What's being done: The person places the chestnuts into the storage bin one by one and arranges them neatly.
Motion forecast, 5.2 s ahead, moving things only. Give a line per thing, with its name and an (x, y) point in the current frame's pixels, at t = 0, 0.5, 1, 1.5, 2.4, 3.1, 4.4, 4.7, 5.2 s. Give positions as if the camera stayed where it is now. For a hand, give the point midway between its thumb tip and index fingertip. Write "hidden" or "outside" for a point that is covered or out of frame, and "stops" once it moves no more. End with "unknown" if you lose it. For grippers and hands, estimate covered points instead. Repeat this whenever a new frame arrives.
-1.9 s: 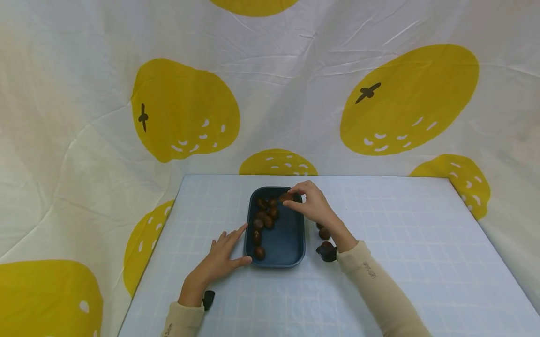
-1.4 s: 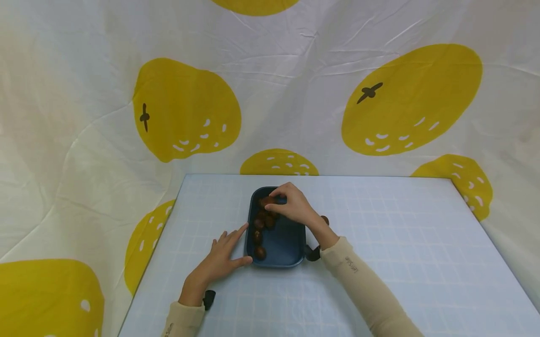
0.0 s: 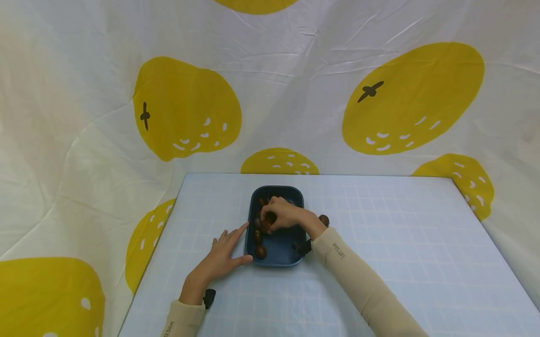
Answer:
brown chestnut: (328, 248) (328, 248) (328, 248) (328, 248) (328, 248) (328, 248) (327, 244) (324, 237) (313, 227)
right hand: (263, 230) (265, 229) (263, 215) (285, 206) (322, 221) (331, 248) (328, 247) (325, 240) (315, 230)

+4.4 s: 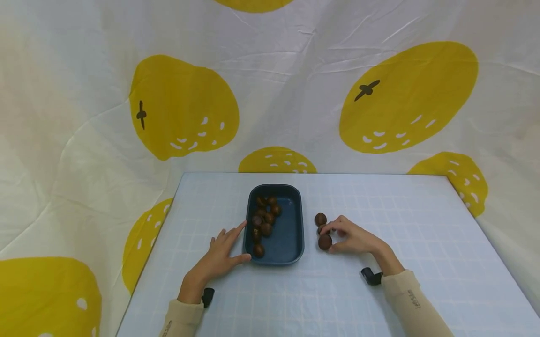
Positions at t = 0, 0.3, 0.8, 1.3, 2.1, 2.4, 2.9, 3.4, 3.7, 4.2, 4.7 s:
brown chestnut: (325, 242) (322, 235) (310, 225) (295, 214) (264, 210) (258, 214) (258, 225) (263, 234) (265, 236) (267, 241) (267, 241)
right hand: (326, 245) (323, 238) (312, 228) (295, 218) (264, 212) (257, 215) (259, 226) (264, 236) (264, 238) (262, 232) (267, 220)

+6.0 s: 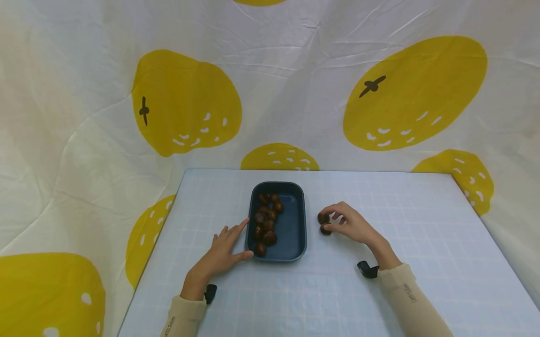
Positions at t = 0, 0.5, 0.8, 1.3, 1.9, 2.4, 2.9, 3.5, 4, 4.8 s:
brown chestnut: (326, 229) (326, 229) (326, 229) (327, 228) (325, 227) (321, 219) (307, 210) (278, 204) (261, 220) (270, 246)
right hand: (323, 222) (327, 232) (328, 232) (327, 232) (326, 231) (321, 223) (308, 213) (278, 208) (261, 224) (270, 252)

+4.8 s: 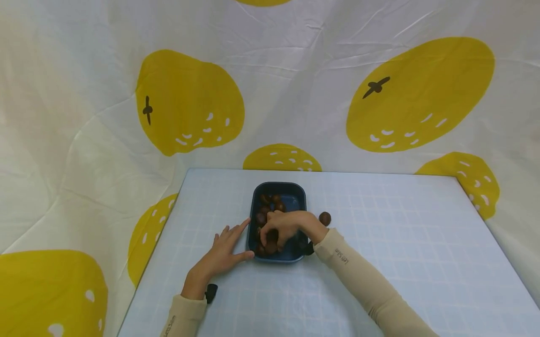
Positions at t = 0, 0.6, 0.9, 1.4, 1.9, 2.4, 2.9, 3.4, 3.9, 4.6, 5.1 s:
right hand: (271, 253) (272, 255) (271, 251) (276, 223) (297, 213) (318, 210) (326, 214) (326, 219) stops

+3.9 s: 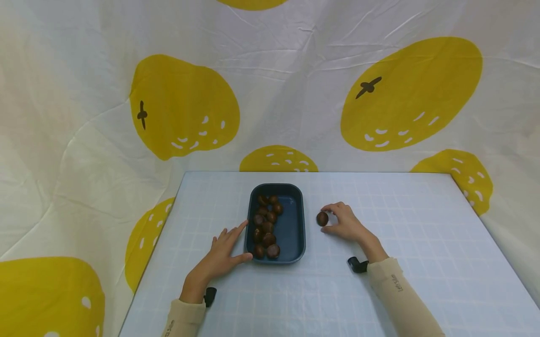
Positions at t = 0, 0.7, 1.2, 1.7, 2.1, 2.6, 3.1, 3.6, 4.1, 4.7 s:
brown chestnut: (322, 219) (322, 218) (321, 218) (318, 213) (312, 201) (297, 190) (281, 185) (275, 186) (279, 192) (283, 198)
right hand: (323, 222) (323, 222) (323, 221) (319, 216) (312, 205) (296, 194) (280, 187) (274, 189) (278, 193) (284, 197)

